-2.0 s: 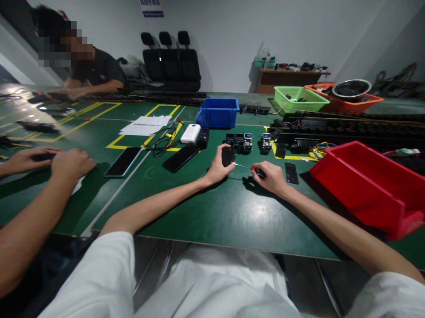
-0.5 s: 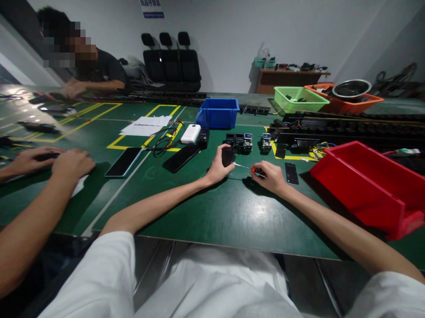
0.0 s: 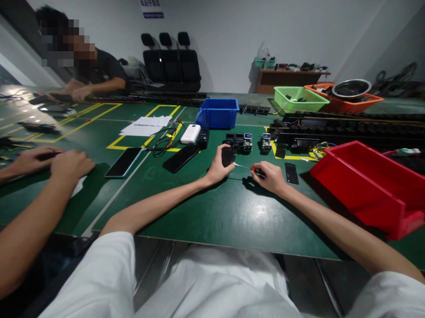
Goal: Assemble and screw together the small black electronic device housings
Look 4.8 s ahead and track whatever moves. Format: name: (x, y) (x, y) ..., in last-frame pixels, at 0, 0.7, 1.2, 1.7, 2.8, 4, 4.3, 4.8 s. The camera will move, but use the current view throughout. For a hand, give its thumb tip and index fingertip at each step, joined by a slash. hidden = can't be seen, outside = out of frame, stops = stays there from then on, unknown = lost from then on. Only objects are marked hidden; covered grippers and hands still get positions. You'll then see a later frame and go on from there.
left hand: (234, 164)/(230, 148) (234, 164)/(229, 147) (234, 164)/(230, 147) (233, 162)/(227, 146) (226, 155)/(219, 144) (228, 157)/(219, 143) (230, 159)/(221, 143) (232, 161)/(224, 144)

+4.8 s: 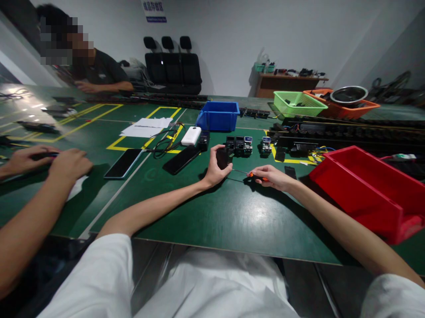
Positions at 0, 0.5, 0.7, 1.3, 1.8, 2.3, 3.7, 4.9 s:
small black device housing: (223, 158) (222, 162) (222, 162) (223, 162) (228, 161) (234, 163) (229, 163) (228, 169)
left hand: (232, 164)/(224, 147) (230, 161)/(222, 147) (230, 161)/(222, 147) (231, 161)/(223, 147) (238, 171)/(234, 151) (238, 176)/(235, 157) (237, 170)/(237, 153) (236, 176)/(238, 163)
right hand: (252, 172)/(249, 177) (251, 175)/(247, 172) (252, 175)/(246, 172) (254, 175)/(247, 173) (254, 175)/(253, 177) (257, 173)/(256, 172) (255, 172)/(251, 170) (258, 171)/(257, 171)

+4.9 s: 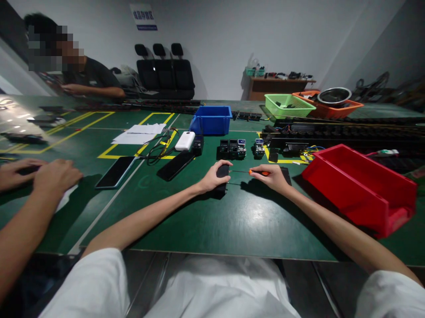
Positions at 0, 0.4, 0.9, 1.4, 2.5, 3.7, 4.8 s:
left hand: (231, 178)/(232, 166) (231, 180)/(231, 167) (226, 181)/(227, 170) (225, 180)/(226, 171) (225, 180)/(227, 170) (227, 180)/(227, 170) (231, 169)/(230, 159)
right hand: (252, 173)/(251, 172) (261, 164)/(258, 175) (253, 177)/(253, 180) (255, 175)/(252, 176) (255, 177)/(252, 175) (258, 170)/(251, 173) (259, 160)/(258, 164)

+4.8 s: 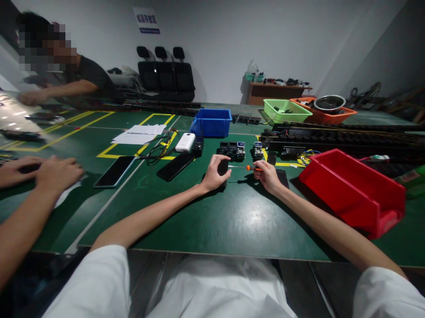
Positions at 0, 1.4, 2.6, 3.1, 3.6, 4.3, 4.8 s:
right hand: (257, 162)/(256, 166) (253, 168)/(252, 168) (253, 170)/(253, 167) (254, 167)/(253, 171) (252, 171)/(254, 168) (254, 168)/(254, 171) (252, 172)/(253, 167)

